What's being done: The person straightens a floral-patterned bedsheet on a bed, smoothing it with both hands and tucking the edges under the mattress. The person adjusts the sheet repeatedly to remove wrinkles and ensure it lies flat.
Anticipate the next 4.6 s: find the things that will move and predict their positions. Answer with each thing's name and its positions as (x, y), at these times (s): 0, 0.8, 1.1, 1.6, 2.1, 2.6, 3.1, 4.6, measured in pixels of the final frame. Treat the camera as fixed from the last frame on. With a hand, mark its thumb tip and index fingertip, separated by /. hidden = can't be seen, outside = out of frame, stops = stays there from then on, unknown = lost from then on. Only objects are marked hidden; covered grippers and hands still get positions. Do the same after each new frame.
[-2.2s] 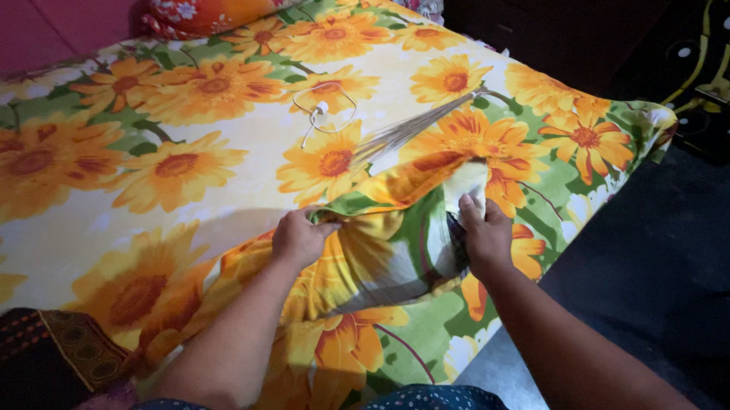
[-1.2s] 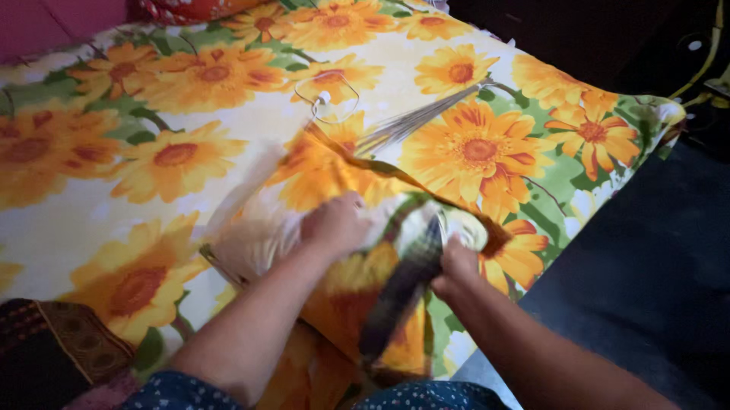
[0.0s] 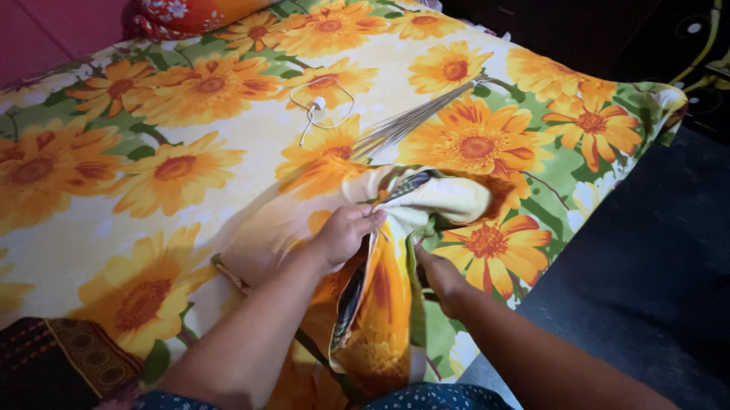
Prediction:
pillow in yellow floral pillowcase: (348, 256) (355, 251) (355, 253) (356, 258) (353, 259) (357, 262) (364, 260) (344, 296)
left hand: (383, 213)/(392, 224) (358, 195)/(350, 209) (374, 199)/(356, 197) (375, 177)/(375, 182) (397, 246)/(387, 245) (370, 287)/(357, 283) (343, 294)/(338, 287) (360, 250)/(362, 245)
right hand: (415, 242)/(405, 270) (458, 231)/(454, 247) (457, 229)/(452, 244) (441, 234)/(436, 247) (453, 235)/(448, 245) (450, 234)/(444, 240) (454, 237)/(448, 245) (396, 319)/(400, 309)

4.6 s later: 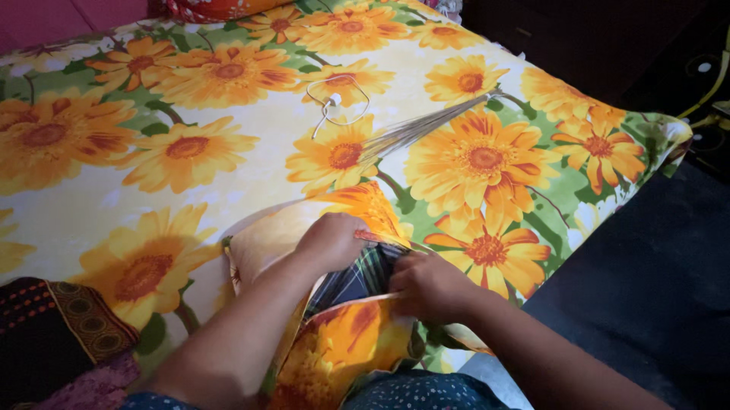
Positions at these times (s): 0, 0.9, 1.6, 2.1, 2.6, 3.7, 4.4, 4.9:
pillow in yellow floral pillowcase: (348, 285) (340, 286) (353, 292) (351, 294) (353, 292) (347, 290) (350, 295) (344, 299)
left hand: (368, 242)/(369, 237) (376, 285)/(371, 271) (365, 273)/(353, 265) (331, 313)/(332, 296) (397, 298)/(400, 281) (406, 266)/(406, 266) (366, 364)/(349, 340) (366, 295)/(363, 291)
right hand: (397, 311)/(402, 302) (389, 280)/(391, 274) (476, 295)/(474, 283) (455, 271)/(453, 268) (458, 265)/(460, 257) (395, 340)/(407, 281) (411, 300)/(409, 287) (375, 318)/(379, 293)

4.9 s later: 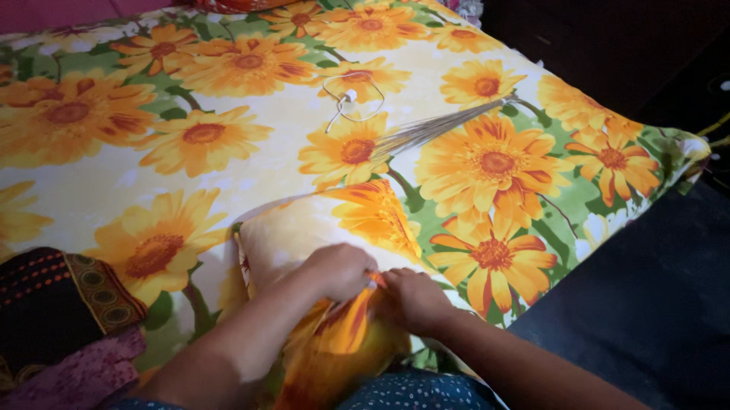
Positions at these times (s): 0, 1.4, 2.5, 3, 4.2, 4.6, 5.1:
pillow in yellow floral pillowcase: (348, 290) (398, 258) (402, 245) (397, 246) (364, 260) stops
left hand: (370, 287)/(367, 283) (353, 168)/(365, 167) (362, 261)/(361, 260) (373, 305)/(353, 322) (334, 214)/(334, 218) (285, 315)/(255, 318) (312, 314)/(315, 313)
right hand: (377, 311)/(383, 287) (460, 225)/(453, 210) (479, 271)/(482, 268) (487, 266)/(492, 269) (428, 268)/(428, 271) (430, 295)/(432, 295) (425, 294)/(425, 294)

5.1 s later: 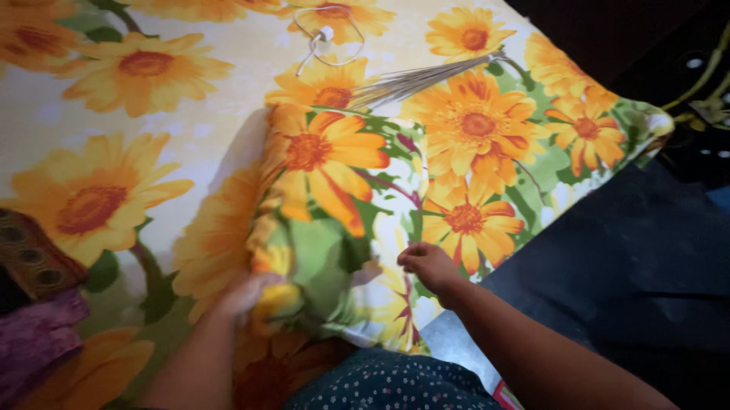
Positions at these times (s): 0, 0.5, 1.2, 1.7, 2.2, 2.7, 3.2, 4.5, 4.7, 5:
pillow in yellow floral pillowcase: (336, 222) (300, 223) (290, 228) (293, 228) (293, 222) (293, 221) (324, 207) (381, 228) (391, 223) (363, 227)
left hand: (281, 277)/(284, 275) (183, 237)/(170, 236) (243, 315)/(239, 341) (202, 278)/(170, 261) (228, 296)/(201, 293) (270, 237)/(245, 235) (342, 297)/(332, 294) (373, 263)/(367, 241) (373, 276)/(371, 253) (394, 171)/(360, 137)
right hand: (401, 259)/(401, 258) (387, 258)/(391, 257) (387, 258)/(390, 257) (387, 252)/(391, 252) (391, 249)/(392, 248) (389, 246)/(391, 248) (367, 244)/(345, 202) (422, 135)/(452, 115) (433, 131)/(434, 126) (404, 162)/(407, 142)

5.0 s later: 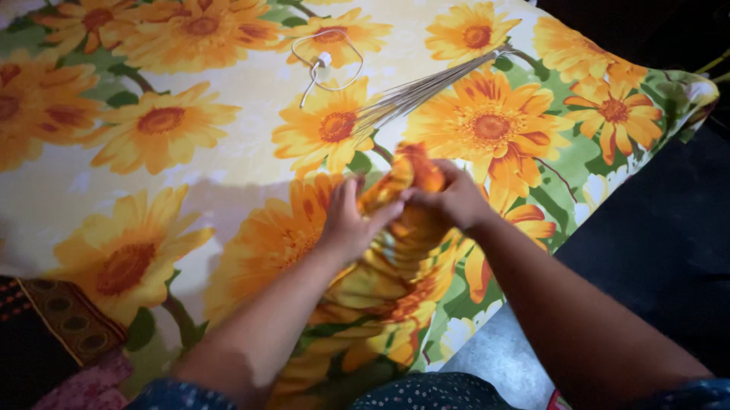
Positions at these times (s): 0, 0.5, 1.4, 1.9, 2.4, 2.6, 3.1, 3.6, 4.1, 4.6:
pillow in yellow floral pillowcase: (376, 268) (378, 273) (351, 250) (312, 261) (312, 262) (309, 259) (319, 264) (329, 272) (299, 250) (351, 252)
left hand: (400, 207)/(362, 176) (413, 154)/(416, 136) (326, 202)/(288, 180) (307, 334)/(325, 291) (373, 336)/(338, 299) (366, 337)/(349, 318) (335, 277)/(320, 284) (338, 258)/(316, 275) (233, 229)/(227, 241) (326, 201)/(329, 218)
right hand: (409, 196)/(411, 172) (403, 199)/(404, 173) (409, 189)/(421, 167) (418, 287)/(422, 273) (402, 300)/(407, 290) (412, 297)/(416, 288) (401, 274)/(416, 273) (387, 281)/(396, 296) (330, 225)/(330, 246) (327, 256)/(328, 277)

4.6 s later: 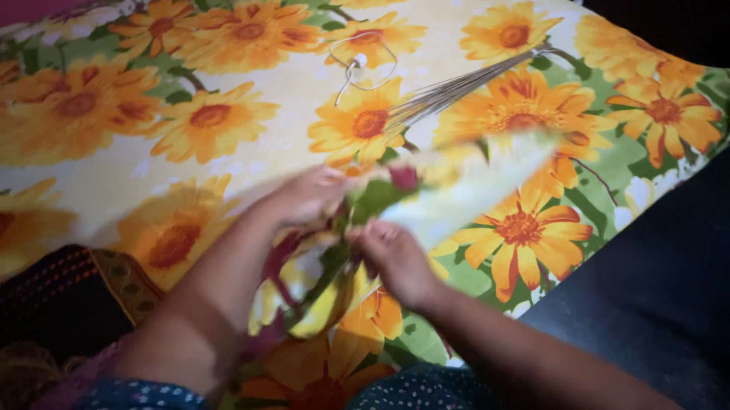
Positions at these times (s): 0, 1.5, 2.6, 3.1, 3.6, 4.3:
pillow in yellow floral pillowcase: (376, 233) (351, 235) (345, 241) (316, 225) (342, 239) (351, 209)
left hand: (356, 186)/(358, 203) (345, 196)/(368, 189) (337, 226)/(347, 203) (301, 182)/(339, 193) (318, 230)/(320, 227) (343, 186)/(336, 180)
right hand: (354, 233)/(353, 253) (397, 244)/(419, 231) (448, 254)/(446, 226) (431, 226)/(435, 215) (365, 318)/(374, 310) (379, 323)/(381, 311)

